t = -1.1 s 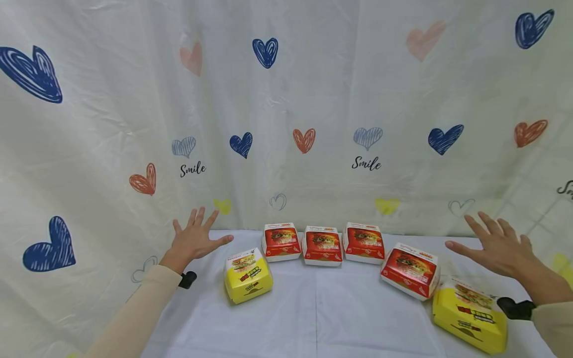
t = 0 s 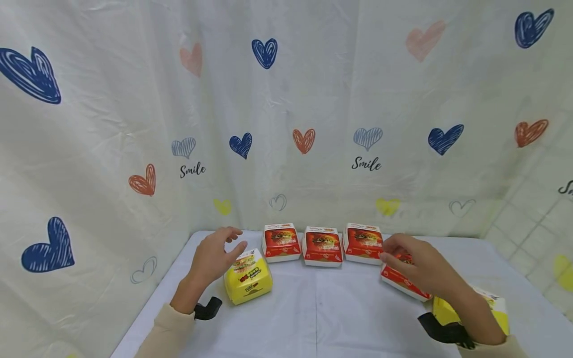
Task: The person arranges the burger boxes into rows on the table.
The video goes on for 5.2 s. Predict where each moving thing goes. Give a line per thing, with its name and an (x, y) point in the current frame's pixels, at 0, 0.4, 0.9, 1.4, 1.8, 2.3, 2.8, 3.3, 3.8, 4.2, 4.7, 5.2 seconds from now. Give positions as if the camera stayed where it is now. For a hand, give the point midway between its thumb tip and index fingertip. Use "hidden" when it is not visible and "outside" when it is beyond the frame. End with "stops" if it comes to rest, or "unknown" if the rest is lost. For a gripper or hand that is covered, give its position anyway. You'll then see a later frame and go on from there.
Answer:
yellow and white burger box: (248, 276) (248, 276) (248, 276) (248, 276) (248, 278) (251, 286) (258, 288) (264, 289) stops
left hand: (251, 241) (245, 252) (238, 259) (237, 261) (241, 265) (246, 271) (253, 273) (259, 272) (259, 271) (261, 273) (262, 279) (262, 280)
right hand: (388, 256) (336, 269) (298, 274) (278, 279) (275, 281) (277, 281) (284, 279) (288, 278) stops

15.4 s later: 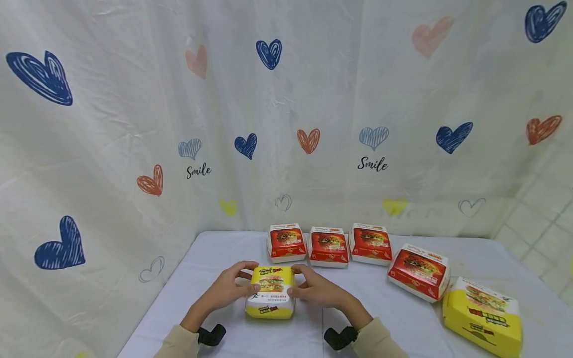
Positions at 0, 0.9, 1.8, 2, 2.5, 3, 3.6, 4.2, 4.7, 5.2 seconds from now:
left hand: (266, 275) (270, 274) (265, 267) (263, 264) (263, 245) (273, 233) (283, 236) (282, 238) stops
right hand: (296, 280) (298, 279) (303, 274) (305, 272) (306, 251) (298, 230) (297, 233) (299, 240) (297, 245) (295, 244)

